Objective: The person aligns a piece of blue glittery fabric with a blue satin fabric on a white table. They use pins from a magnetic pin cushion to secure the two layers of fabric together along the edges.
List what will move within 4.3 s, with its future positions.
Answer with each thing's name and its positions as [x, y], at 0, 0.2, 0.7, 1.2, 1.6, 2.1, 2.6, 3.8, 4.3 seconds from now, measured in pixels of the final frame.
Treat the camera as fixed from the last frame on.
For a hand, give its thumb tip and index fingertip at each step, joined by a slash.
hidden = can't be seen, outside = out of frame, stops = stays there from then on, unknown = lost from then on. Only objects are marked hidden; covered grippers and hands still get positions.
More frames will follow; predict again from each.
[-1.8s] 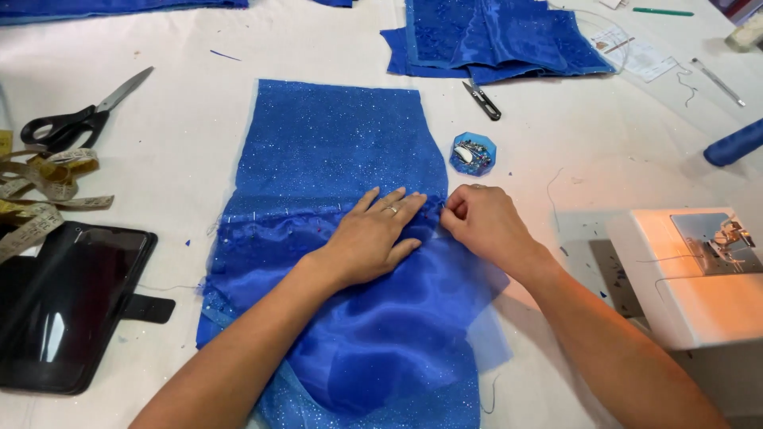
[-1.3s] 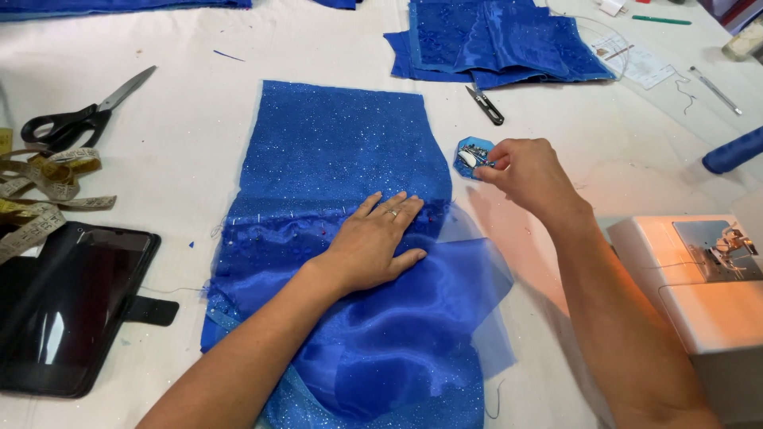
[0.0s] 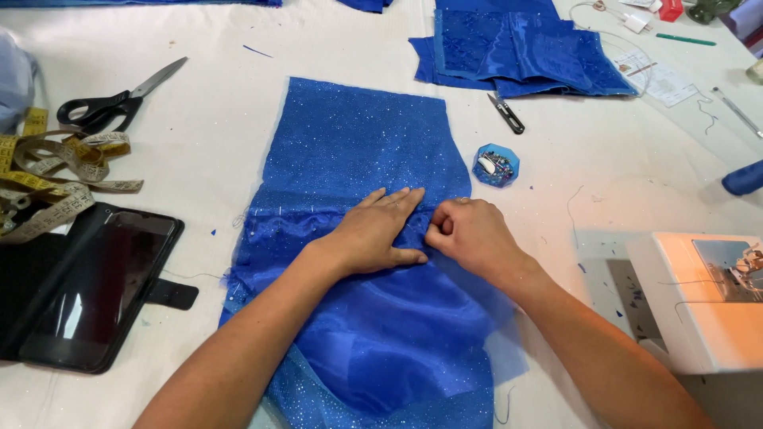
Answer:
blue octagonal pin holder: [496, 166] [496, 166] [496, 166] [496, 166] [496, 166] [496, 166] [496, 166] [492, 166] [425, 142]
left hand: [424, 259]/[422, 192] [425, 260]/[421, 191] [411, 250]/[407, 186] [404, 266]/[396, 195] [382, 242]/[373, 186] [369, 260]/[358, 197] stops
right hand: [426, 229]/[439, 228] [472, 207]/[479, 204] [416, 231]/[423, 225] [417, 234]/[428, 231] [471, 177]/[477, 173] [398, 236]/[408, 234] [428, 189]/[439, 183] [498, 177]/[505, 174] [434, 163]/[435, 155]

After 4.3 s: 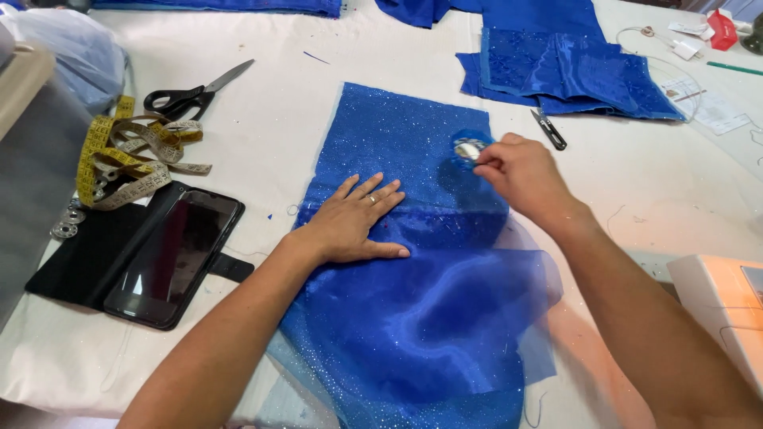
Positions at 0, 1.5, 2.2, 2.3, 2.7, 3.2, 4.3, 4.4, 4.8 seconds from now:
blue octagonal pin holder: [472, 150] [419, 161] stops
left hand: [411, 257]/[403, 195] [367, 246]/[355, 177] [353, 246]/[335, 172] [353, 245]/[335, 171] [331, 231]/[310, 155] [314, 241]/[311, 175] [302, 198]/[312, 198] stops
right hand: [478, 171]/[479, 163] [440, 156]/[448, 161] [355, 227]/[369, 228] [357, 231]/[373, 232] [421, 160]/[430, 162] [329, 223]/[342, 221] [311, 226]/[316, 227] [313, 219]/[317, 222] [310, 217]/[315, 223]

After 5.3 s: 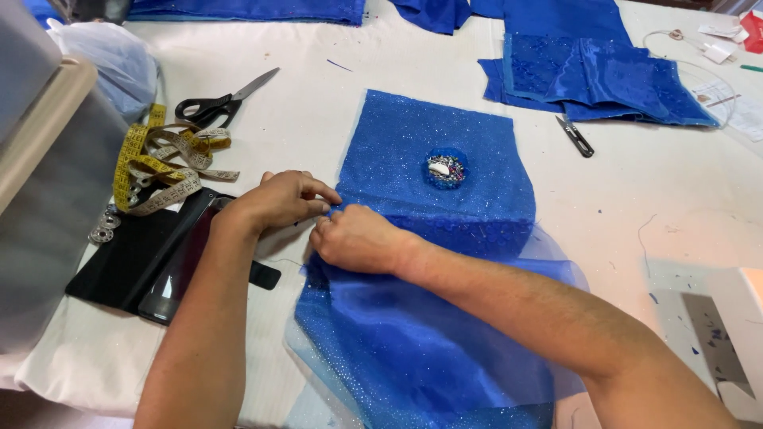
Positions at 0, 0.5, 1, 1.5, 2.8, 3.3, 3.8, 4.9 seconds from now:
black thread snips: [576, 136] [576, 136] [576, 136] [574, 140] [342, 217] [343, 218] [345, 218] [579, 176]
left hand: [324, 210]/[340, 204] [327, 219]/[319, 218] [324, 198]/[319, 200] [317, 169]/[314, 171] [301, 216]/[305, 212] [303, 215]/[308, 212] [307, 210]/[312, 205] [136, 409]/[156, 380]
right hand: [325, 236]/[326, 238] [445, 167]/[447, 156] [373, 239]/[363, 225] [578, 152]/[569, 148] [344, 221]/[370, 221] [344, 218]/[367, 222] [344, 219]/[368, 222] [579, 175]/[595, 190]

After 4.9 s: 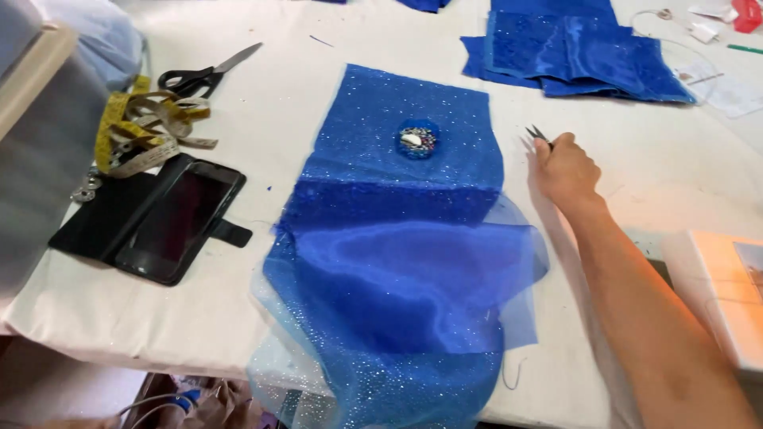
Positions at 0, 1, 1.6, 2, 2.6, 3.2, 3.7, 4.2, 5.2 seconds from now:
blue octagonal pin holder: [417, 139] [417, 139] [411, 137] [475, 114] [515, 108] stops
left hand: [110, 359]/[130, 335] [331, 367]/[355, 312] [351, 143]/[358, 138] [346, 41]/[345, 48] [346, 50]/[350, 50] [346, 44]/[350, 48] [331, 91]/[333, 76] [353, 225]/[335, 182] [365, 252]/[353, 192]
right hand: [541, 139]/[559, 154] [503, 364]/[478, 311] [418, 160]/[430, 112] [469, 123]/[475, 93] [434, 140]/[425, 129] [357, 229]/[341, 195] [356, 229]/[346, 187] [355, 236]/[359, 176] [371, 241]/[378, 180]

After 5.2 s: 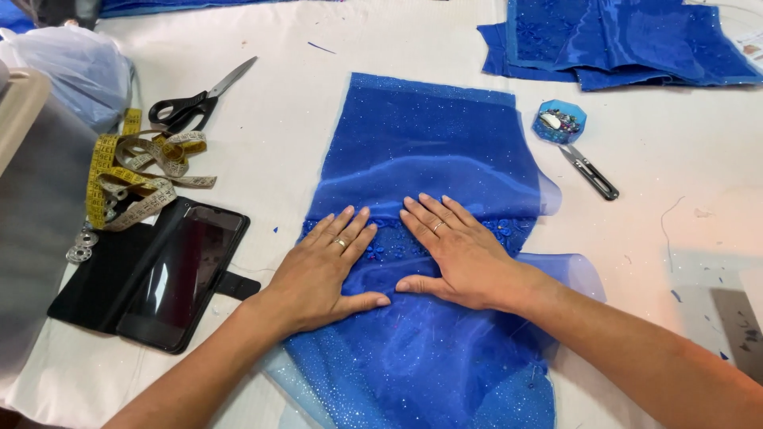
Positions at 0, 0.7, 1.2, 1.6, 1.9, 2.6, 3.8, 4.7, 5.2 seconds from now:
left hand: [389, 305]/[374, 229] [422, 292]/[393, 216] [463, 297]/[449, 220] [454, 239]/[440, 189] [407, 181]/[392, 142] [451, 260]/[446, 237] [509, 265]/[484, 212] [506, 276]/[488, 199] [498, 237]/[487, 235]
right hand: [396, 291]/[402, 216] [444, 203]/[444, 164] [498, 165]/[493, 160] [486, 219]/[485, 218] [487, 219]/[487, 217] [478, 211]/[473, 195] [516, 179]/[518, 164] [506, 249]/[504, 219] [507, 252]/[504, 218]

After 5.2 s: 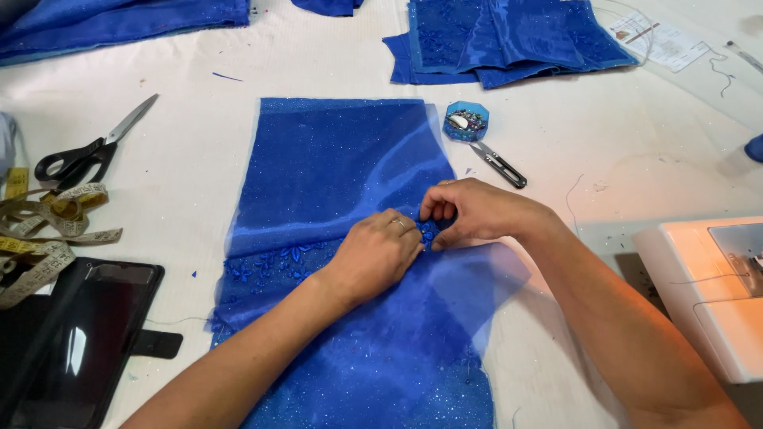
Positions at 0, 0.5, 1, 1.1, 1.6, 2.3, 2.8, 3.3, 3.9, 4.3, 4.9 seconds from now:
layered blue glitter and satin fabric piece: [343, 260] [342, 256] [342, 257] [342, 258] [343, 274] [351, 332] [348, 329] [351, 339] [337, 323] [336, 322] [343, 316]
left hand: [421, 241]/[413, 240] [424, 263]/[425, 242] [419, 267]/[425, 243] [419, 267]/[423, 244] [406, 248]/[422, 220] [435, 342]/[429, 284] [442, 371]/[437, 313] [444, 400]/[443, 330] [444, 415]/[442, 353] [444, 413]/[443, 354] [449, 317]/[448, 313]
right hand: [432, 253]/[427, 221] [445, 229]/[434, 218] [450, 235]/[449, 225] [445, 279]/[438, 255] outside outside outside unknown

